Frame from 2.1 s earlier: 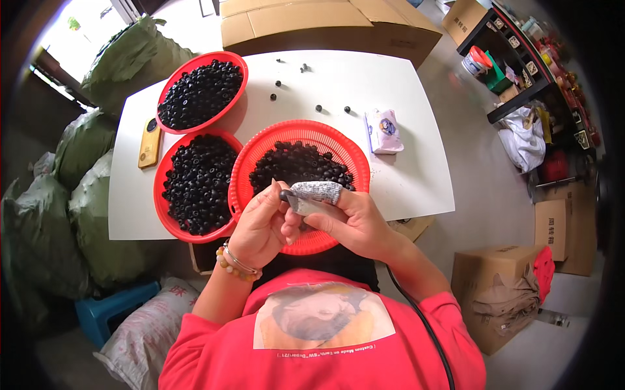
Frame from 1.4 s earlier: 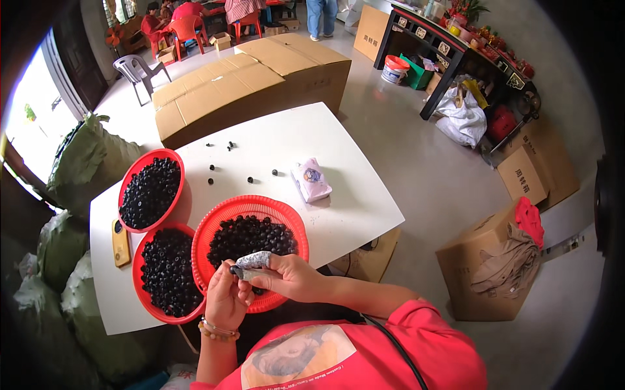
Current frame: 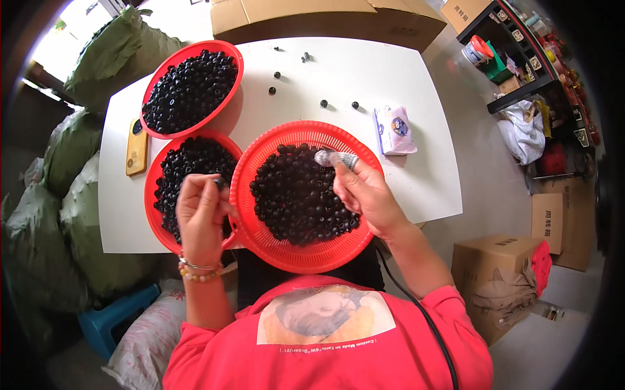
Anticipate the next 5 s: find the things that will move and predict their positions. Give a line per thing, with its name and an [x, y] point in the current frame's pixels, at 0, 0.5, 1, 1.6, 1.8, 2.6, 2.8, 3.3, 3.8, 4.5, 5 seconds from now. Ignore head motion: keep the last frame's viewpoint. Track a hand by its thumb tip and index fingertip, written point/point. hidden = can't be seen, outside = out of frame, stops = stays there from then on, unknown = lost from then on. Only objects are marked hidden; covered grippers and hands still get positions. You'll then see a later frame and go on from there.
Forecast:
small knife with tape-wrapped handle: [339, 165] [342, 164] [337, 175] [333, 175] [326, 175] [328, 180] [330, 175] [319, 182] [320, 177] [313, 209] hidden
small black plastic cap: hidden hidden hidden hidden hidden hidden [313, 193] [308, 200] [289, 189] [285, 190] [284, 192]
left hand: [211, 182]/[216, 179] [215, 183]/[212, 178] [286, 188]/[287, 179] [295, 192]/[291, 183] [312, 201]/[307, 191] [313, 199]/[310, 192] [312, 201]/[314, 194] [309, 208]/[304, 198] [292, 194]/[292, 184] [278, 192]/[283, 182] [279, 194]/[283, 184]
right hand: [340, 165]/[326, 169] [343, 166]/[328, 163] [330, 181]/[321, 175] [332, 174]/[321, 178] [324, 177]/[314, 180] [321, 187]/[313, 161] [324, 184]/[313, 160] [316, 187]/[303, 170] [329, 180]/[307, 175] [312, 220]/[302, 190] unknown

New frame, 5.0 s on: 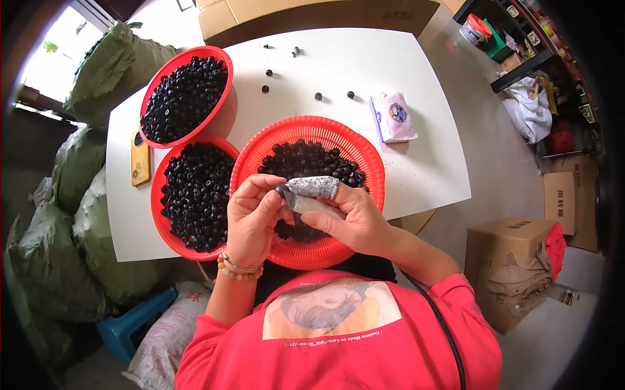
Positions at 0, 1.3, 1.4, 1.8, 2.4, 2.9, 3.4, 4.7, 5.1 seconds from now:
small knife with tape-wrapped handle: hidden [309, 208] [309, 208] [310, 209] [306, 204] [308, 208] [309, 212] [315, 163] [343, 167]
small black plastic cap: [281, 190] [278, 192] [278, 192] [280, 193] [278, 191] [279, 195] [278, 201] [240, 197] hidden
left hand: [275, 193]/[280, 182] [266, 193]/[271, 187] [266, 193]/[271, 187] [269, 192]/[277, 187] [266, 186]/[276, 181] [260, 185]/[271, 188] [265, 188]/[274, 193] [225, 185]/[234, 191] [189, 188]/[189, 193]

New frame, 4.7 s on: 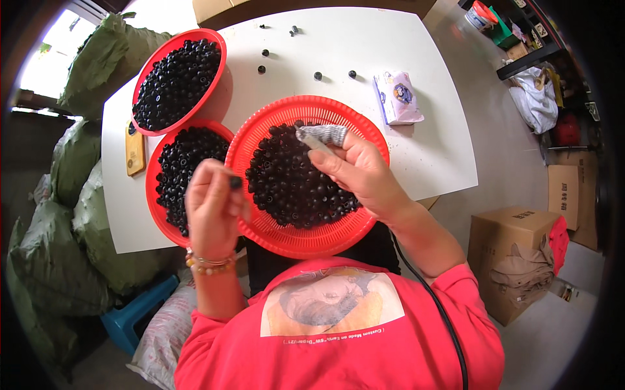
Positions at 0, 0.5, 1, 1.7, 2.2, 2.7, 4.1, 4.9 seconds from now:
small knife with tape-wrapped handle: [316, 145] [347, 149] [342, 155] [339, 155] [329, 159] [317, 158] [315, 194] [313, 195]
left hand: [219, 170]/[229, 176] [185, 174]/[184, 179] [293, 191]/[292, 172] [279, 189]/[284, 179] [299, 190]/[295, 177] [309, 191]/[310, 177] [282, 182]/[280, 174] [281, 185]/[277, 176]
right hand: [316, 154]/[306, 140] [340, 153]/[327, 134] [339, 161]/[324, 143] [337, 161]/[323, 144] [329, 164]/[315, 149] [321, 172]/[311, 140] [324, 206]/[304, 176] [316, 205]/[300, 180]

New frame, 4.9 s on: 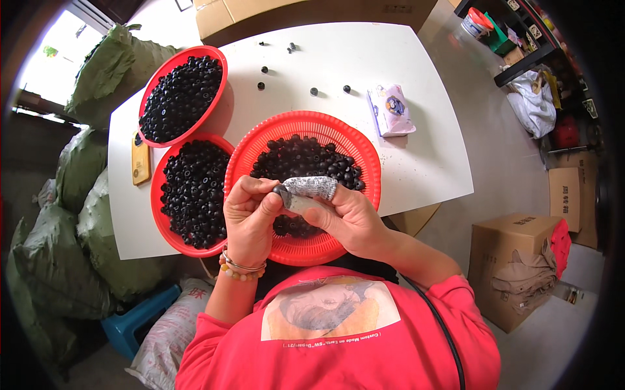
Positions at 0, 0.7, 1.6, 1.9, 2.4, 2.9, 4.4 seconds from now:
small knife with tape-wrapped handle: [305, 205] [302, 206] [303, 208] [304, 208] [305, 207] [305, 207] [316, 162]
small black plastic cap: [278, 190] [276, 193] [273, 193] [274, 195] [271, 191] [276, 195] [219, 191]
left hand: [275, 195]/[271, 187] [271, 196]/[266, 189] [255, 185]/[264, 186] [257, 187]/[266, 188] [254, 180]/[264, 183] [259, 183]/[267, 186] [203, 184]/[214, 187]
right hand: [308, 214]/[293, 190] [304, 214]/[289, 193] [309, 217]/[288, 191] [308, 215]/[288, 193] [314, 217]/[289, 191] [310, 216]/[289, 192] [317, 170]/[309, 156]

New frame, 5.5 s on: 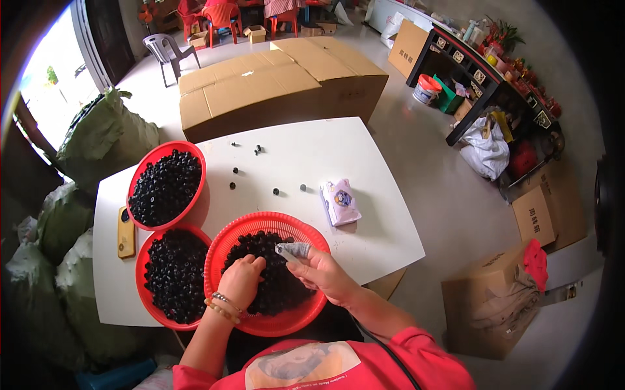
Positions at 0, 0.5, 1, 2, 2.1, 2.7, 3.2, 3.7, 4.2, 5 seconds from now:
small knife with tape-wrapped handle: [291, 257] [285, 258] [281, 262] [274, 284] [273, 286] [266, 286] [269, 291] stops
small black plastic cap: hidden [278, 278] [279, 282] [249, 272] [248, 274] [243, 273] [245, 279] [245, 282] stops
left hand: [259, 275]/[260, 269] [275, 279]/[275, 273] [278, 284]/[272, 277] [241, 273]/[243, 267] [242, 275]/[243, 268] [234, 273]/[240, 270] [226, 273]/[244, 278] stops
right hand: [290, 265]/[282, 253] [290, 260]/[278, 254] [282, 268]/[268, 257] [275, 294]/[262, 270] [275, 294]/[262, 271] [270, 293]/[256, 273] [275, 302]/[260, 276] [274, 298]/[259, 280] [269, 296]/[253, 280] [276, 297]/[259, 281]

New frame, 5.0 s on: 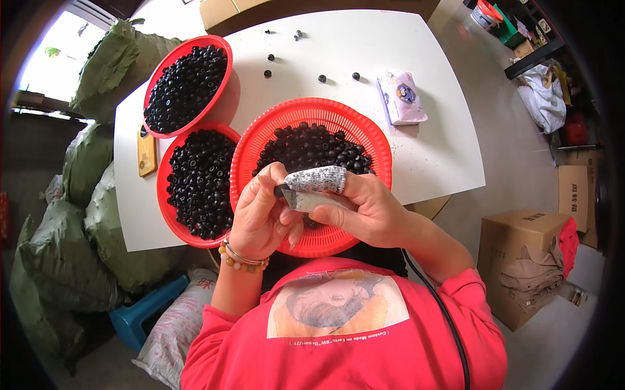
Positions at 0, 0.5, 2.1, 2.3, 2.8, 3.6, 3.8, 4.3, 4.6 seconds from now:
small knife with tape-wrapped handle: [313, 202] [310, 164] [323, 161] [318, 162] [336, 158] [335, 166] [343, 154] [321, 184] [327, 189]
small black plastic cap: [280, 191] [287, 188] [295, 178] [289, 177] hidden hidden hidden hidden hidden
left hand: [256, 173]/[281, 185] [266, 167]/[289, 193] [287, 177]/[285, 179] [281, 176]/[282, 174] [192, 175]/[197, 174] [279, 209]/[274, 204] [300, 201]/[290, 196] [313, 200]/[307, 195] [293, 205]/[295, 195]
right hand: [321, 211]/[298, 187] [316, 172]/[300, 163] [321, 175]/[327, 160] [318, 175]/[330, 163] [332, 167]/[330, 150] [329, 173]/[326, 153] [336, 164]/[335, 135] [326, 191]/[307, 170] [335, 193]/[315, 181]

